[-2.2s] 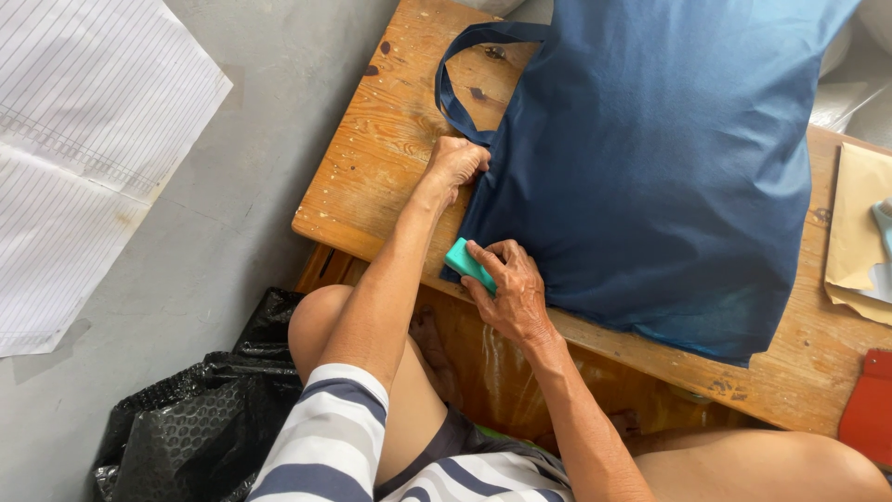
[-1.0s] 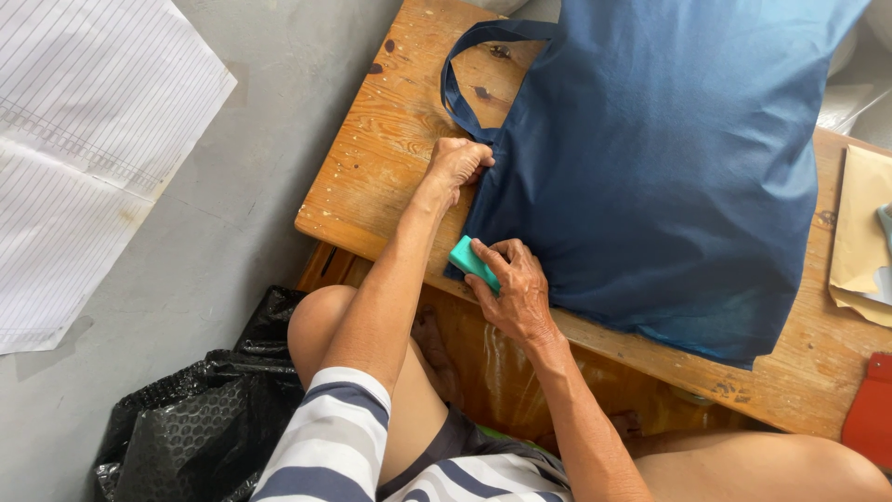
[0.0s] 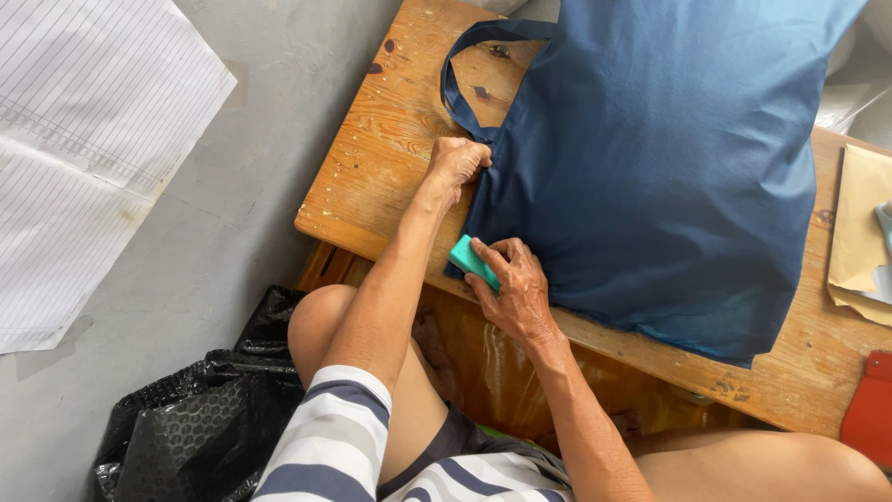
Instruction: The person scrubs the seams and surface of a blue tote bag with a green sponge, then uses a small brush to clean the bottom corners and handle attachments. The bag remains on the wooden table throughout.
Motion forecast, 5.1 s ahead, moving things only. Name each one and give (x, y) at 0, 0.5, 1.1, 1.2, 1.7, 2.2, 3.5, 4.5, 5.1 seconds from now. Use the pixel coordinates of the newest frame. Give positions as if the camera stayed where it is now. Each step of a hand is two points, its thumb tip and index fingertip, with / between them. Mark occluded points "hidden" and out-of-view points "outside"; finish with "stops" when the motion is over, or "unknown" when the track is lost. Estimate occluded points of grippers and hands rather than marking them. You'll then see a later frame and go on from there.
left hand: (488, 162)/(485, 159) (487, 162)/(485, 159) (487, 160)/(485, 159) (484, 161)/(484, 160) (477, 157)/(477, 152) (488, 138)/(471, 147) (483, 161)/(478, 155) stops

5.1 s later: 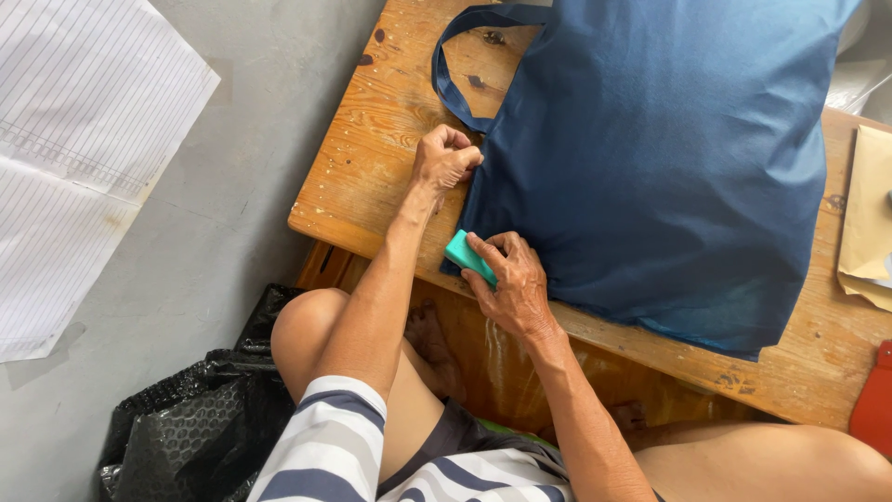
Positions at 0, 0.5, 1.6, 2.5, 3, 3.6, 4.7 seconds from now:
green sponge block: (468, 257) (471, 256) (471, 139) (495, 131) (511, 222) (503, 253) (506, 250)
left hand: (478, 157)/(468, 146) (460, 128)/(468, 142) (476, 160)/(467, 149) (484, 170)/(472, 148) (481, 167)/(468, 144) (480, 142)/(473, 131) (479, 146)/(464, 126)
right hand: (466, 270)/(470, 240) (467, 269)/(472, 238) (454, 157)/(478, 141) (491, 142)/(511, 119) (506, 234)/(512, 195) (503, 265)/(505, 238) (507, 264)/(511, 235)

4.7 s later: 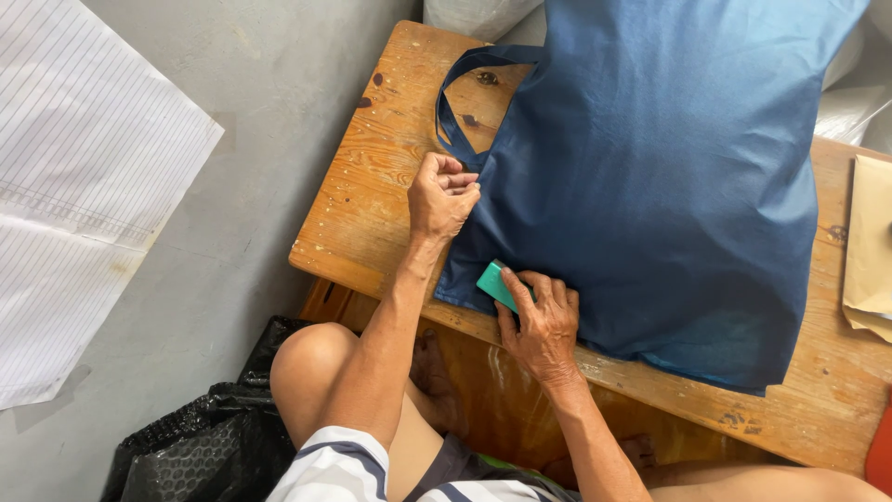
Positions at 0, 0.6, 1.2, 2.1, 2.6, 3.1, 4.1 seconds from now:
green sponge block: (500, 286) (500, 285) (499, 285) (499, 289) (483, 183) (432, 259) (481, 220)
blue tote bag: (652, 179) (652, 179) (652, 179) (652, 179) (648, 179) (627, 177) (644, 173)
left hand: (474, 184)/(459, 165) (471, 185)/(449, 170) (463, 182)/(449, 173) (375, 184)/(365, 164) (472, 232)/(458, 212) (418, 225)/(422, 223) (420, 165)/(488, 194)
right hand: (502, 299)/(504, 272) (502, 299)/(504, 271) (501, 299)/(505, 271) (499, 303)/(503, 276) (480, 201)/(497, 160) (435, 280)/(435, 256) (474, 244)/(489, 213)

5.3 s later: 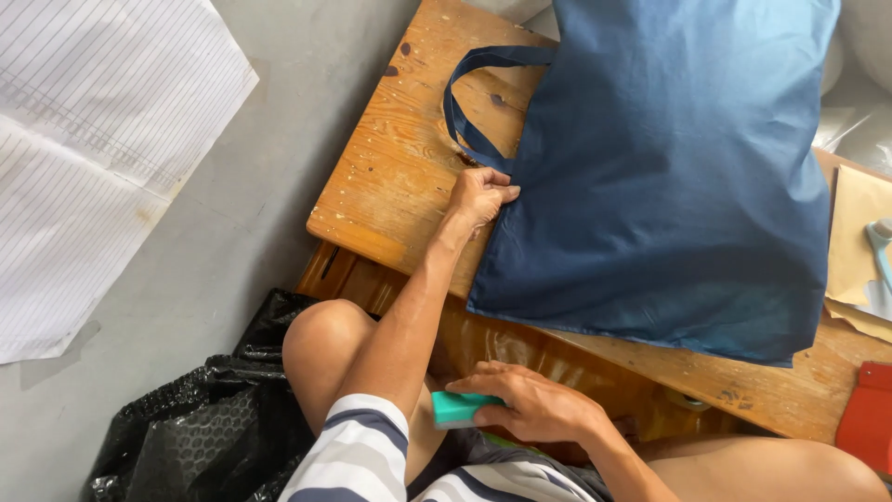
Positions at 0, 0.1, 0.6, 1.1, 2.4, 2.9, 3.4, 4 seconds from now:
green sponge block: (464, 409) (490, 348) (534, 223) (500, 166) (475, 286) (554, 237) (541, 201) (576, 220)
left hand: (519, 191)/(510, 180) (519, 191)/(510, 179) (516, 190)/(512, 177) (500, 195)/(502, 183) (526, 143)/(518, 166) (519, 174)/(511, 182) (524, 171)/(515, 179) (517, 165)/(511, 175)
right hand: (471, 419)/(450, 390) (493, 371)/(479, 331) (549, 254)/(537, 204) (500, 179)/(510, 163) (480, 307)/(486, 279) (571, 257)/(562, 234) (549, 227)/(548, 199) (574, 243)/(590, 207)

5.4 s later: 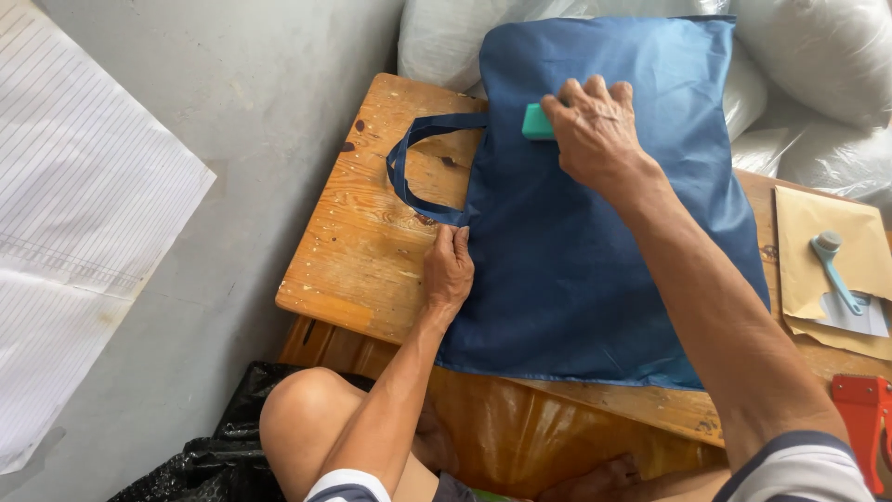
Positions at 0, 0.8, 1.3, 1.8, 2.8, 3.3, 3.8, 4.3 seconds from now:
green sponge block: (545, 123) (611, 187) (695, 153) (642, 340) (829, 295) (781, 250) (791, 233) (797, 250)
blue tote bag: (599, 206) (602, 205) (603, 212) (599, 213) (587, 211) (572, 210) (565, 209) (561, 209)
right hand: (580, 131)/(556, 116) (622, 211)/(610, 172) (695, 179)/(699, 132) (647, 359)/(646, 324) (806, 302)/(850, 291) (787, 234)/(803, 247) (773, 244)/(811, 237) (827, 262)/(835, 266)

